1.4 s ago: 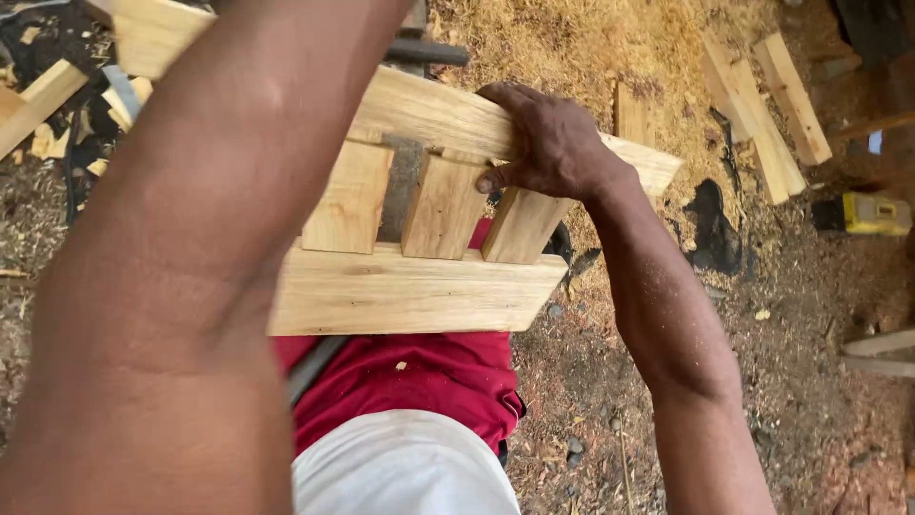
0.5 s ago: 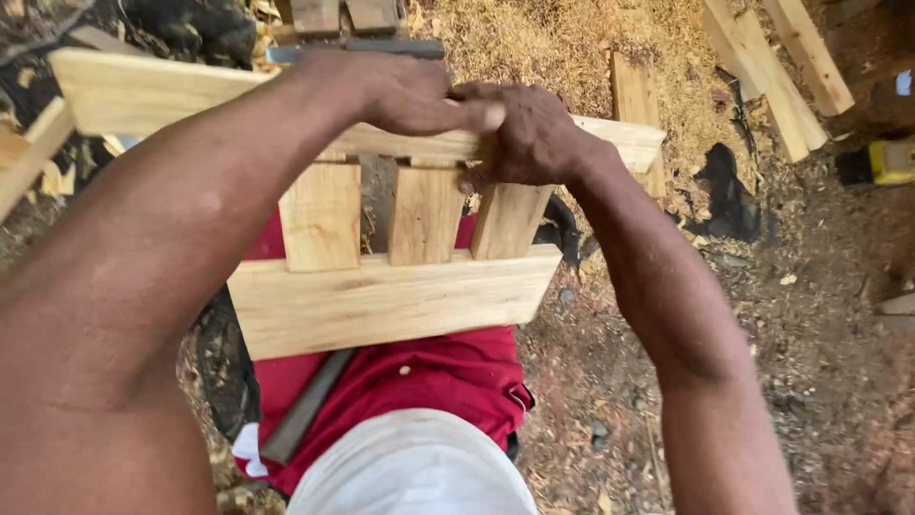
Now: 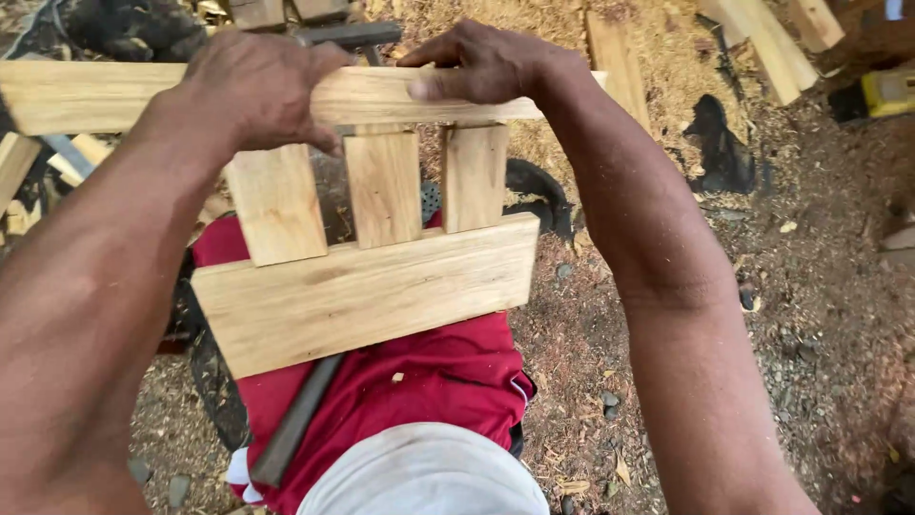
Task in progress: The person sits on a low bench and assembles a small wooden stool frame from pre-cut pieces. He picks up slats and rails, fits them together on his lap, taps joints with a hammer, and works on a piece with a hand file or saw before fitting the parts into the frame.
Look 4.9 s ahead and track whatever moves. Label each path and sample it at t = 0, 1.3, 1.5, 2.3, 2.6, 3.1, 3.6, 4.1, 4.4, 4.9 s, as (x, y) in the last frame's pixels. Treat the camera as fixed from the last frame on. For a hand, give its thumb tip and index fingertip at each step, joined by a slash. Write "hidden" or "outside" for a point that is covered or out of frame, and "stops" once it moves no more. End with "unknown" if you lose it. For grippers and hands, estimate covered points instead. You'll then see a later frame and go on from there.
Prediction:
slatted wooden stool frame: (379, 193) (385, 192) (408, 190) (338, 249) (340, 259) (372, 279) (353, 291) (363, 287) (355, 273) (364, 193)
claw hammer: (307, 401) (325, 381) (306, 412) (82, 330) (129, 370) (277, 309) (314, 328) (303, 330) (290, 317) (145, 287)
left hand: (340, 149)/(327, 74) (325, 403)/(309, 368) (306, 445)/(289, 408) (187, 423)/(139, 350) (205, 368)/(180, 300) (221, 381)/(275, 273) (229, 386)/(307, 292) (218, 376)/(295, 289) (228, 371)/(275, 271) (192, 244)/(194, 248)
right hand: (420, 113)/(405, 58) (428, 155)/(427, 83) (447, 159)/(464, 87) (371, 246)/(396, 178) (396, 261)/(417, 205) (452, 293)/(461, 231) (452, 301)/(466, 241) (454, 291)/(467, 240) (456, 272)/(473, 231) (286, 159)/(259, 102)

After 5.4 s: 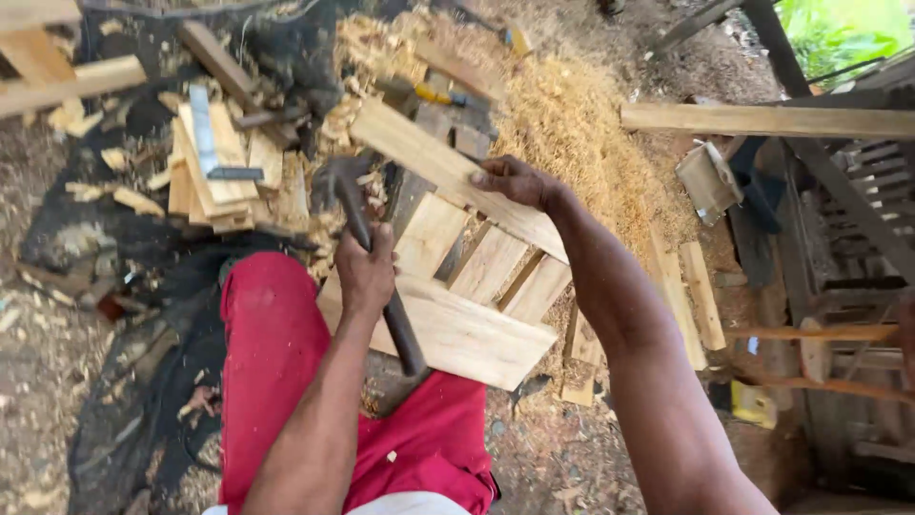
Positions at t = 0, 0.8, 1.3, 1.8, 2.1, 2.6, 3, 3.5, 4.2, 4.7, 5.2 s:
slatted wooden stool frame: (476, 265) (483, 251) (475, 251) (467, 253) (472, 245) (468, 240) (470, 242) (465, 250) (472, 254) (467, 252) (472, 208)
claw hammer: (372, 257) (367, 264) (331, 189) (304, 235) (332, 240) (377, 9) (453, 23) (303, 82) (349, 94) (353, 106) (373, 87)
left hand: (381, 220)/(372, 229) (386, 220)/(375, 228) (353, 195)/(327, 194) (342, 208)/(327, 209) (360, 231)/(349, 222) (398, 44)/(397, 24) (436, 49)/(436, 57) (386, 87)/(401, 88) (407, 85)/(423, 81) (402, 103)/(412, 104) (371, 104)/(354, 75)
right hand: (472, 174)/(471, 185) (489, 159)/(495, 191) (477, 210)/(485, 185) (476, 157)/(489, 163) (474, 177)/(487, 178) (465, 211)/(471, 172) (464, 214)/(464, 169) (499, 242)/(496, 195) (499, 258)/(510, 222) (496, 254)/(505, 225) (503, 218)/(524, 197)

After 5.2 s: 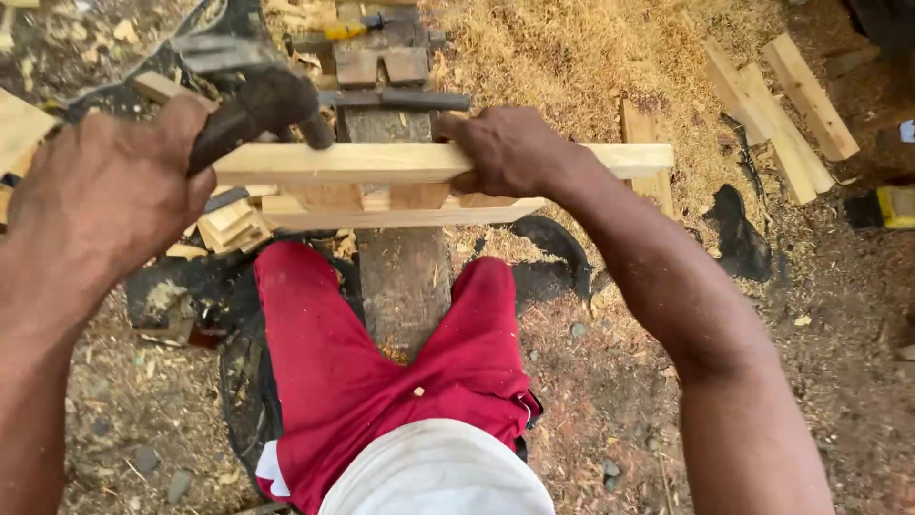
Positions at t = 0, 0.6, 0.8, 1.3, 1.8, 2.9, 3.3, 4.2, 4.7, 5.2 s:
slatted wooden stool frame: (407, 189) (404, 183) (409, 189) (407, 190) (410, 193) (401, 187) (403, 191) (400, 199) (401, 140) (420, 137)
claw hammer: (200, 146) (266, 111) (261, 163) (277, 159) (322, 103) (309, 125) (322, 49) (317, 147) (291, 396) (332, 395)
left hand: (207, 164)/(175, 145) (288, 115)/(269, 107) (317, 147)/(297, 137) (330, 155)/(316, 128) (318, 117)/(297, 97) (331, 107)/(310, 122) (335, 111)/(338, 76) (331, 120)/(321, 129) (327, 378)/(304, 379) (358, 392)/(340, 388)
right hand: (443, 186)/(460, 150) (452, 191)/(481, 155) (453, 195)/(475, 150) (452, 188)/(476, 152) (489, 196)/(521, 162) (487, 199)/(514, 155) (488, 200)/(513, 154) (483, 198)/(507, 152) (490, 120)/(479, 58) (502, 118)/(488, 60)

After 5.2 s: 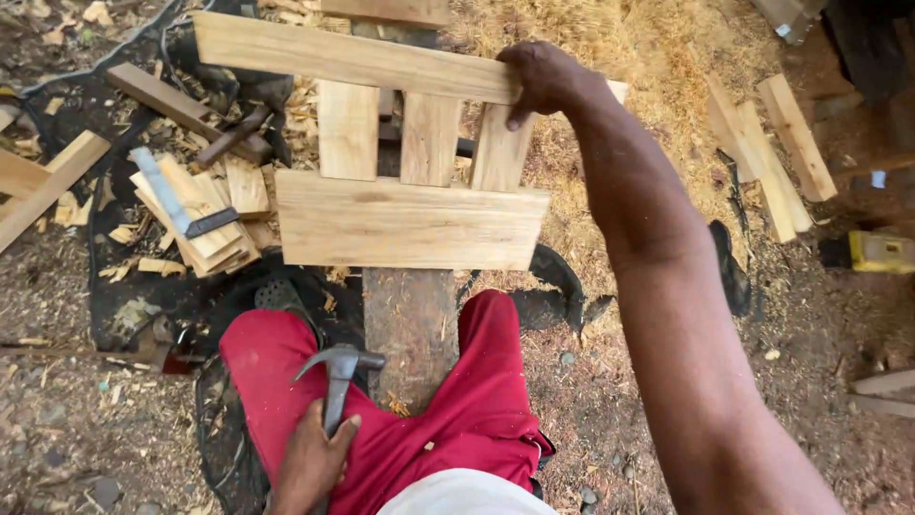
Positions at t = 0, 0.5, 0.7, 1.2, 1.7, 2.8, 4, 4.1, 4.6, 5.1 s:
slatted wooden stool frame: (425, 147) (405, 142) (407, 152) (437, 188) (439, 195) (445, 142) (470, 155) (491, 162) (449, 160) (444, 164)
claw hammer: (329, 422) (353, 432) (345, 433) (197, 363) (280, 225) (286, 324) (356, 442) stops
left hand: (356, 419)/(336, 412) (372, 397)/(361, 387) (368, 394)/(357, 388) (243, 323)/(227, 273) (298, 189)/(242, 178) (318, 279)/(300, 291) (367, 252)/(341, 237) (369, 237)/(339, 215) (474, 151)/(418, 51) (474, 156)/(458, 88)
right hand: (513, 132)/(500, 69) (500, 119)/(490, 70) (507, 131)/(504, 76) (546, 217)/(568, 181) (454, 207)/(479, 168) (458, 127)/(472, 81) (589, 192)/(623, 152) (614, 189)/(639, 154) (463, 221)/(444, 218) (509, 240)/(523, 204)

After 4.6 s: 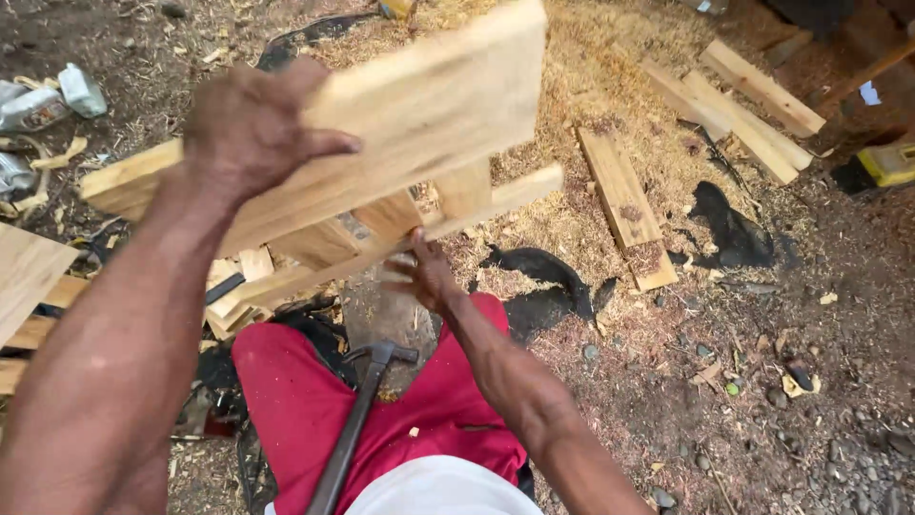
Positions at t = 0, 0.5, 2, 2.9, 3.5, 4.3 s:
claw hammer: (355, 419) (355, 419) (354, 405) (249, 120) (246, 150) (311, 309)
left hand: (360, 153)/(305, 101) (391, 169)/(364, 124) (385, 386)/(365, 368) (281, 119)/(286, 98) (292, 124)/(297, 109) (345, 273)/(331, 259)
right hand: (420, 231)/(414, 238) (452, 232)/(459, 202) (412, 172)/(417, 131) (408, 173)/(412, 131) (412, 176)/(412, 133) (416, 145)/(421, 102)

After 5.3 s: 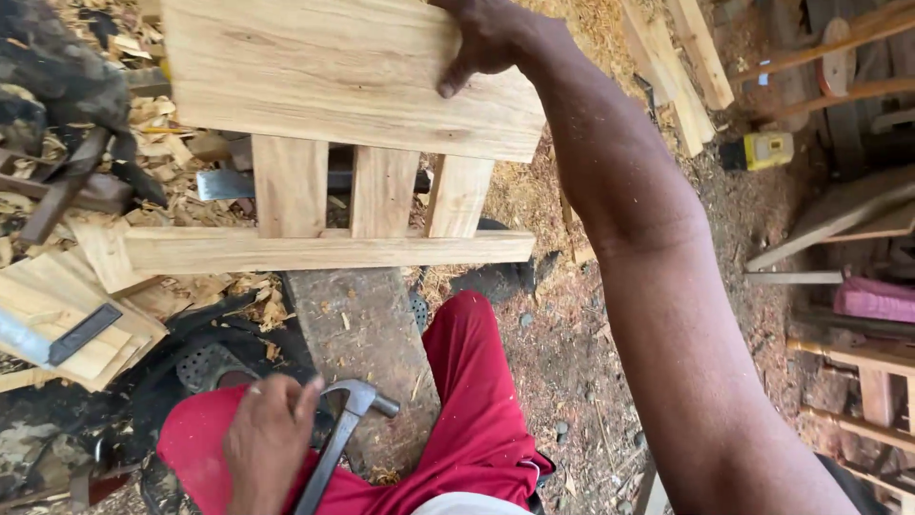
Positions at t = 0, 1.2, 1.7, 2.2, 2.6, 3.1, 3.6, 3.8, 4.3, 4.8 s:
slatted wooden stool frame: (372, 143) (361, 156) (338, 167) (368, 273) (372, 342) (363, 350) (358, 345) (373, 335) (368, 309) (327, 305)
left hand: (316, 378)/(294, 389) (344, 236)/(361, 179) (159, 253)/(194, 229) (314, 360)/(196, 322) (299, 422)/(221, 387) (290, 387)/(189, 355) (307, 406)/(187, 357) (337, 424)/(222, 365) (213, 373)/(153, 311) (102, 334)/(60, 280)
right hand: (443, 95)/outside (446, 130)/(438, 25) (416, 152)/(463, 89) (543, 220)/(532, 252) (527, 303)/(503, 285) (484, 352)/(477, 321) (475, 361)/(471, 317) (473, 343)/(466, 300) (472, 317)/(454, 260) (468, 313)/(441, 264)

